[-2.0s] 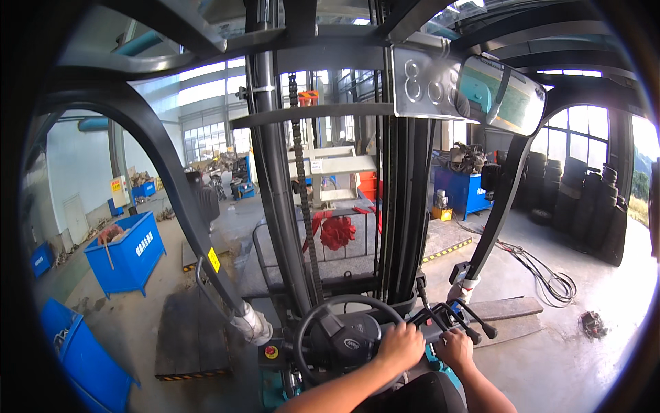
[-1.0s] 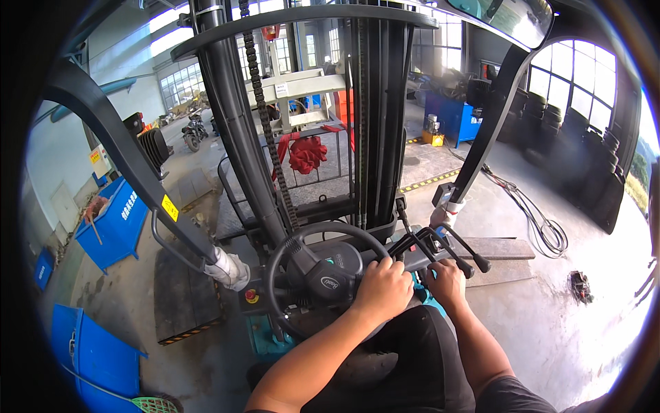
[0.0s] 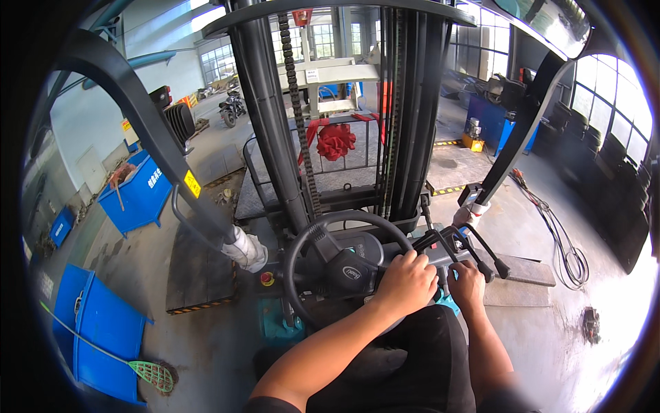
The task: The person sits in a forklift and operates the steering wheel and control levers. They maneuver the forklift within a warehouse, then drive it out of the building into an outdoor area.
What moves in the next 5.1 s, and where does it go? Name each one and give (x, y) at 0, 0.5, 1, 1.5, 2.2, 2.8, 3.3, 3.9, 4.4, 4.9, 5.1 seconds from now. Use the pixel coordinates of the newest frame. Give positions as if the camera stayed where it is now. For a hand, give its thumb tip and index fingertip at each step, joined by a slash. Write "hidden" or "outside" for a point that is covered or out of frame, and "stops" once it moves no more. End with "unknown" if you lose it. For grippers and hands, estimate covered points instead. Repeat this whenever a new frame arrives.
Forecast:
black steering wheel: (352, 273) (361, 284) (361, 284) (361, 284) (382, 280) (358, 286) (362, 282) (362, 283) (365, 283) (356, 283) (358, 284)
left hand: (435, 279)/(425, 278) (292, 261)/(292, 253) (267, 276)/(258, 266) (265, 286)/(261, 285) (439, 275)/(429, 274) (318, 254)/(307, 268) (411, 324)/(398, 329) (322, 247)/(310, 258) (363, 215)/(350, 224) (442, 295)/(428, 295) (426, 328)/(411, 330)
right hand: (451, 272)/(452, 268) (448, 275)/(449, 277) (441, 276)/(443, 277) (441, 276)/(441, 273) (446, 275)/(450, 277) (450, 275)/(452, 276) (453, 273)/(455, 272) (453, 274)/(456, 272) (454, 273)/(456, 273) (503, 260)/(499, 270) (504, 270)/(498, 281)

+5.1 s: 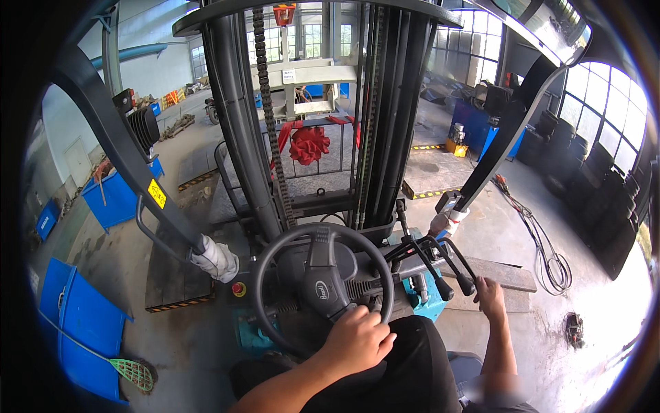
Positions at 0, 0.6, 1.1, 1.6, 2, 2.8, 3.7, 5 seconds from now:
left hand: (392, 337)/(377, 340) (372, 345)/(356, 351) (375, 346)/(358, 351) (345, 346)/(332, 353) (276, 284)/(266, 297) (389, 245)/(376, 247) (269, 302)/(260, 310) (268, 284)/(261, 293)
right hand: (480, 277)/(474, 288) (479, 288)/(473, 298) (479, 284)/(474, 296) (478, 271)/(478, 264) (433, 289)/(438, 277) stops

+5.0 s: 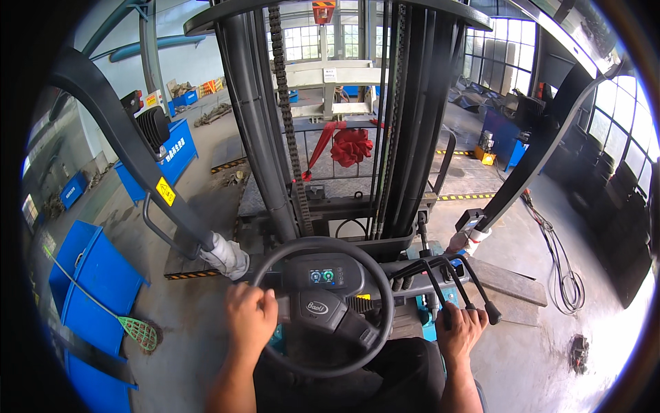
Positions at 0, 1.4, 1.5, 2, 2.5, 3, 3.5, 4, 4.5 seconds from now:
left hand: (269, 293)/(262, 302) (404, 283)/(392, 286) (407, 303)/(396, 303) (370, 371)/(355, 370) (317, 363)/(301, 366) (301, 354)/(288, 356) (299, 350)/(286, 356) (297, 351)/(281, 357) (290, 352)/(277, 355)

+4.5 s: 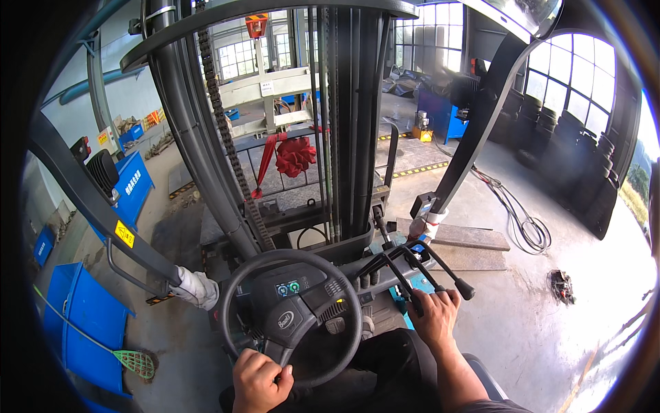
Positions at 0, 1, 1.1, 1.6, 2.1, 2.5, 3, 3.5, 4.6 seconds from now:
black control lever (first): (402, 281) (399, 282) (398, 284) (398, 280) (399, 281) (398, 280) (399, 277) (394, 266) (392, 264)
left hand: (285, 369)/(275, 376) (206, 332)/(204, 323) (212, 326)/(211, 316) (211, 316)/(222, 308) (220, 320)/(222, 310) (222, 321)/(222, 312) (220, 322)/(222, 311) stops
right hand: (411, 305)/(417, 293) (407, 311)/(411, 296) (406, 310)/(411, 296) (409, 308)/(414, 293) (412, 308)/(414, 294) (411, 307)/(414, 295) (411, 304)/(414, 288) (402, 291)/(410, 279) (398, 292)/(408, 277)

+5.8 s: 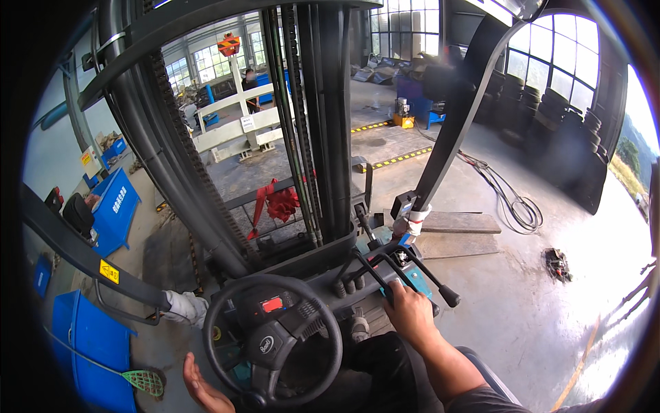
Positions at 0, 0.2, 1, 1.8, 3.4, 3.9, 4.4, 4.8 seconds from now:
left hand: (192, 378)/(190, 360) (246, 403)/(246, 378) (263, 394)/(262, 388) (268, 396)/(264, 386) (214, 353)/(220, 344) (222, 361)/(224, 355) (224, 355)/(223, 352) (219, 350)/(219, 342)
right hand: (385, 303)/(393, 286) (389, 307)/(396, 291) (391, 312)/(398, 300) (390, 300)/(393, 285) (388, 314)/(392, 293) stops

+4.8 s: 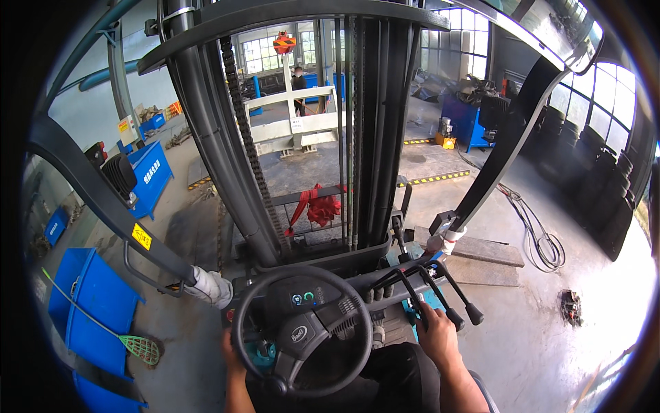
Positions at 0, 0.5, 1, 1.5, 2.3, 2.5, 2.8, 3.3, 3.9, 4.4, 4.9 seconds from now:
black steering wheel: (302, 332) (304, 333) (304, 335) (301, 333) (294, 334) stops
left hand: (237, 333)/(238, 326) (278, 393)/(274, 372) (337, 395)/(330, 392) (333, 393)/(328, 391) (231, 374)/(227, 352) (218, 335)/(228, 327) (201, 332)/(212, 317) (327, 392)/(324, 382) (347, 380)/(341, 367) (352, 374)/(343, 358) (361, 338)/(349, 314)

